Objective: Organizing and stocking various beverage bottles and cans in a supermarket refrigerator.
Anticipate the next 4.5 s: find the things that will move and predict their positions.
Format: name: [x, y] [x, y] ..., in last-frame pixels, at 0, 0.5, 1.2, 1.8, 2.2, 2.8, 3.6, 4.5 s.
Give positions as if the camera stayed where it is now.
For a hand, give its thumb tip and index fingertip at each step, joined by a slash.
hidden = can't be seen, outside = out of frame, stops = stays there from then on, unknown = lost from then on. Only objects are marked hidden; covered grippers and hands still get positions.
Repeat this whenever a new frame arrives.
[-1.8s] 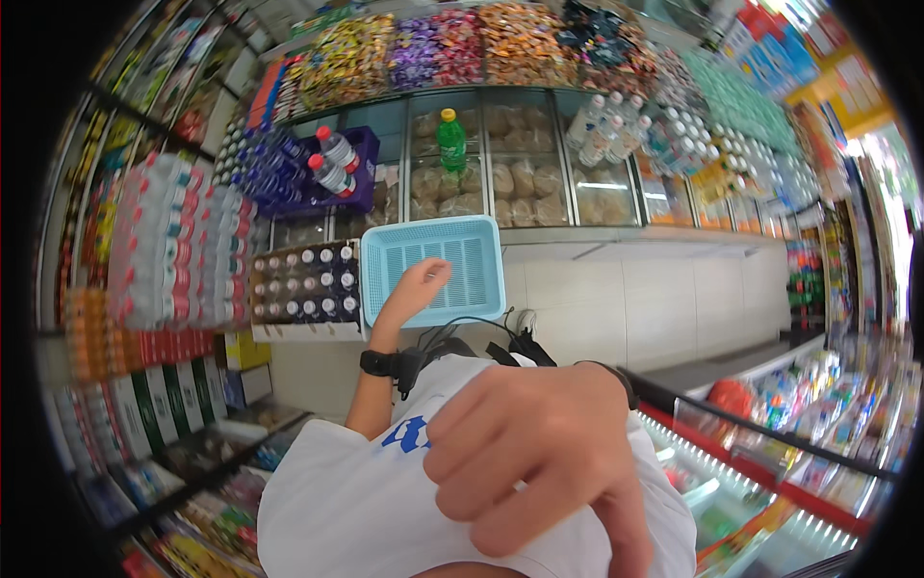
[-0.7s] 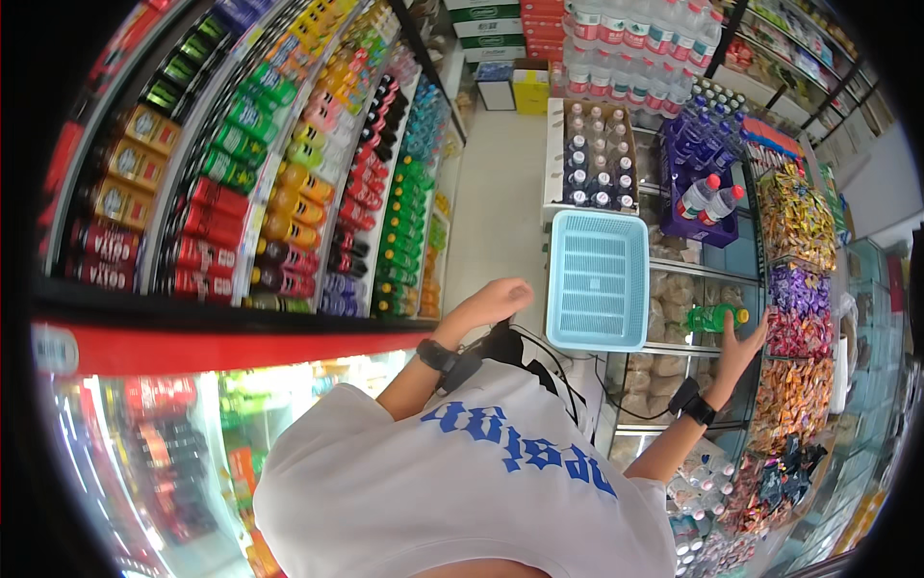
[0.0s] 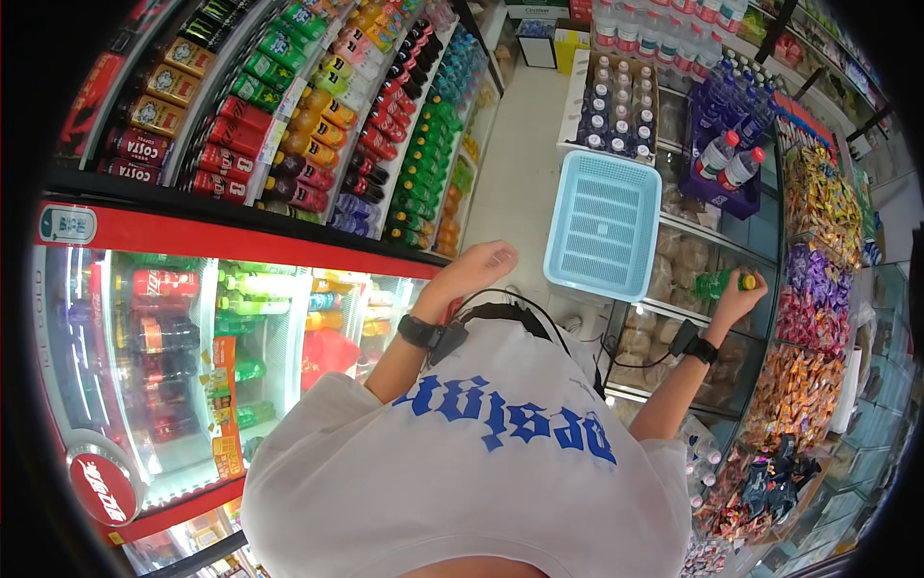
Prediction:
green soda bottle with yellow cap: [719, 285] [719, 284] [718, 288] [720, 294] [731, 314] [496, 179] [448, 121] [492, 163]
left hand: [516, 258]/[515, 255] [528, 273]/[526, 267] [532, 271]/[531, 266] [533, 274]/[533, 268] [516, 266]/[516, 261] [516, 217]/[526, 171] [472, 174]/[464, 155] [437, 213]/[440, 218]
right hand: [739, 264]/[753, 268] [737, 265]/[738, 259] [736, 269]/[735, 266] [739, 278]/[737, 274] [755, 327]/[753, 322] [639, 247]/[641, 242] [463, 128]/[480, 131] [493, 179]/[508, 178]

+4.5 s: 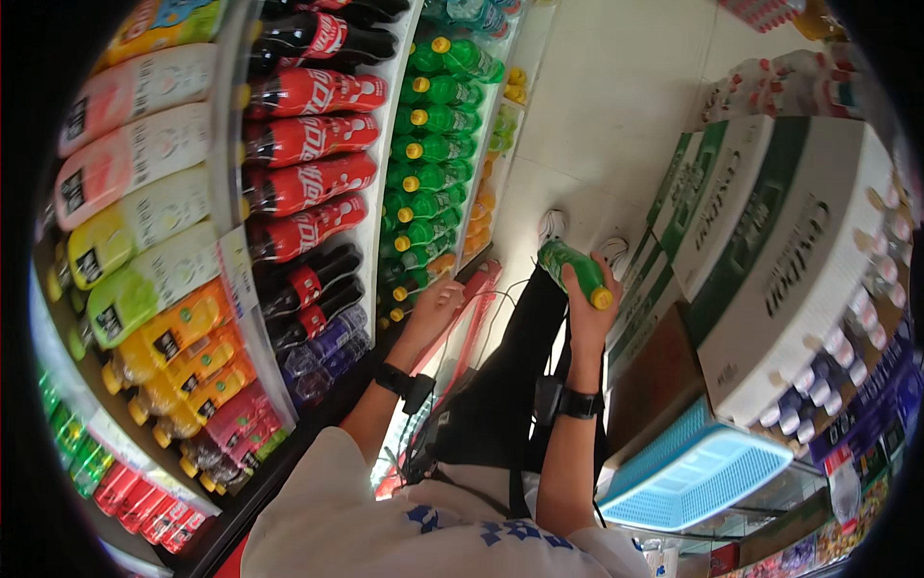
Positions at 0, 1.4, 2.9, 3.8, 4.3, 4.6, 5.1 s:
green soda bottle with yellow cap: [573, 272] [567, 271] [571, 254] [571, 222] [613, 180] [607, 176] [578, 141]
left hand: [460, 287]/[465, 285] [539, 365]/[505, 332] unknown
right hand: [566, 267]/[594, 253] [561, 276]/[582, 262] [562, 259]/[584, 247] [556, 226]/[583, 210] [596, 182]/[623, 168] [590, 177]/[612, 167] [584, 120]/[590, 126]

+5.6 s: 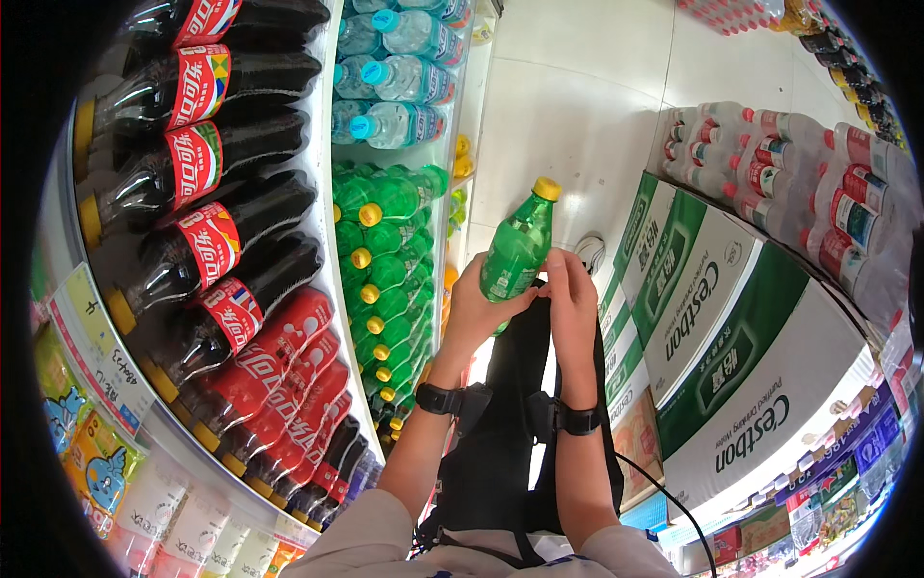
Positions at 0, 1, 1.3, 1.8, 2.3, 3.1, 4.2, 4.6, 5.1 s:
green soda bottle with yellow cap: [517, 251] [540, 266] [528, 265] [543, 261] [511, 325] [500, 350] [492, 345] stops
left hand: [533, 288]/[510, 258] [525, 311]/[505, 268] [496, 291]/[480, 252] [517, 306]/[490, 249] [514, 356]/[493, 324] [514, 382]/[493, 364] [507, 374]/[488, 357] stops
right hand: [560, 252]/[543, 253] [518, 268]/[543, 252] [503, 270]/[546, 239] [524, 267]/[553, 241] [493, 340]/[515, 311] [484, 353]/[502, 338] [476, 348]/[491, 332] stops

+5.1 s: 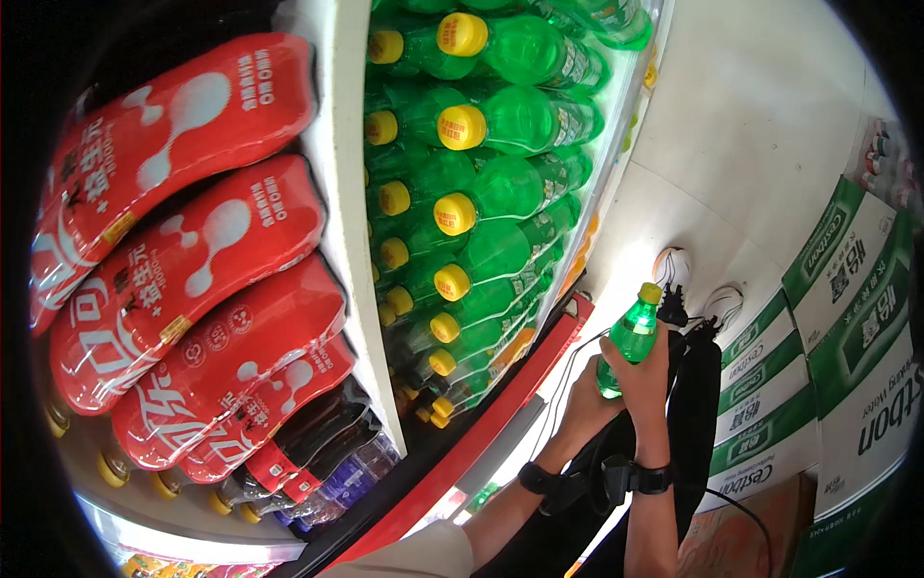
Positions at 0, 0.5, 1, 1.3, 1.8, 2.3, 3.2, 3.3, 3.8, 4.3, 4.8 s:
green soda bottle with yellow cap: [630, 340] [641, 349] [711, 343] [779, 293] [885, 223] [853, 110] [823, 76] [824, 75] [793, 106] [755, 17] [814, 128]
green soda bottle with yellow cap: [611, 19] [611, 19] [611, 19] [611, 19] [611, 19] [583, 3] outside outside outside stops
left hand: [633, 391]/[613, 357] [639, 398]/[618, 356] [687, 406]/[663, 350] [718, 348]/[711, 273] [746, 118]/[657, 47] [603, 2]/outside [572, 5]/outside [575, 5]/outside [600, 33]/outside [754, 164]/[712, 51] [829, 198]/[777, 92]
right hand: [605, 339]/[636, 318] [612, 351]/[653, 327] [703, 360]/[738, 319] [802, 302]/[793, 260] [890, 230]/[896, 205] [855, 114]/[870, 113] [823, 79]/[849, 93] [823, 77]/[850, 92] [832, 107]/[834, 138] [750, 65]/outside [837, 110]/[838, 88]

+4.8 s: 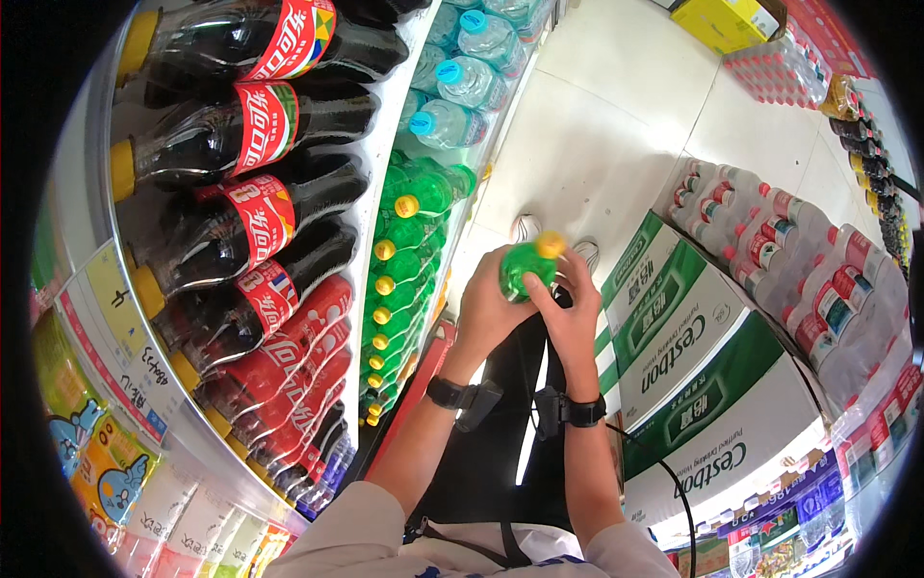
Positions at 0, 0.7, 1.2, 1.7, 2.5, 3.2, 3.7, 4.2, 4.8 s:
green soda bottle with yellow cap: [528, 269] [515, 299] [511, 303] [506, 296] [518, 231] [493, 188] [493, 186] [473, 179] [459, 192]
green soda bottle with yellow cap: [436, 191] [436, 191] [436, 191] [436, 191] [436, 191] [429, 196] [435, 203] [437, 208] [439, 227]
left hand: [543, 289]/[521, 247] [542, 305]/[515, 278] [538, 303]/[518, 283] [530, 297]/[509, 272] [518, 276]/[488, 232] [439, 224]/[392, 208] [421, 216]/[415, 205] [427, 221]/[421, 211] [445, 248]/[435, 235]
right hand: [527, 273]/[550, 246] [519, 266]/[530, 247] [536, 252]/[533, 246] [516, 274]/[526, 256] [508, 241]/[531, 207] [483, 204]/[506, 166] [480, 201]/[502, 163] [459, 195]/[477, 152] [448, 215]/[453, 166]

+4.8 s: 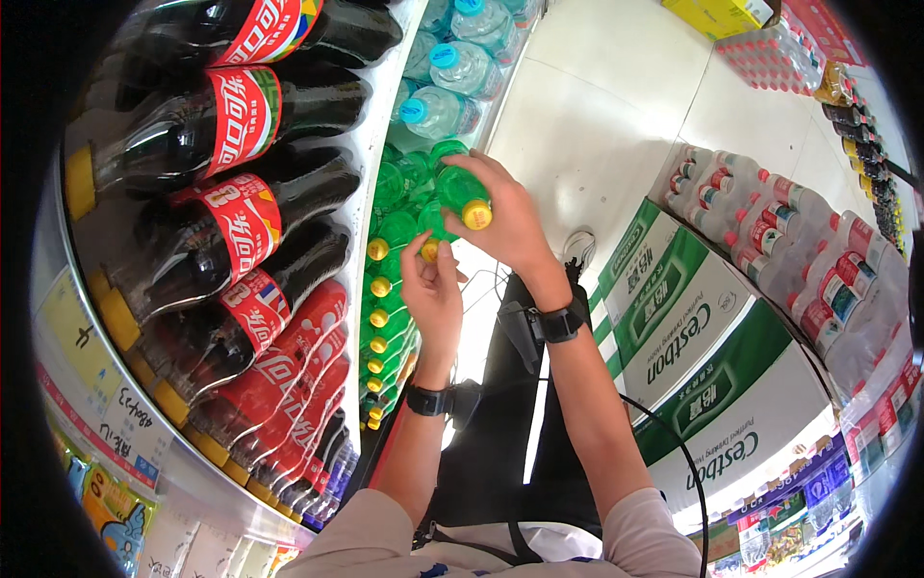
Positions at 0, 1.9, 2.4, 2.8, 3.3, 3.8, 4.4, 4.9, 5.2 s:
green soda bottle with yellow cap: [461, 185] [428, 158] [428, 158] [428, 158] hidden hidden hidden hidden hidden
green soda bottle with yellow cap: [439, 223] [430, 203] [430, 203] [430, 203] hidden hidden hidden hidden hidden
left hand: [446, 245]/[434, 231] [431, 222]/[393, 206] [526, 365]/[523, 331] [575, 560]/[586, 525] outside/[508, 561] [451, 570]/[431, 535] [474, 577]/[464, 548] outside/[452, 558] [429, 576]/[426, 555]
right hand: [449, 210]/[453, 158] [479, 236]/[477, 231] [532, 263]/[524, 248] unknown

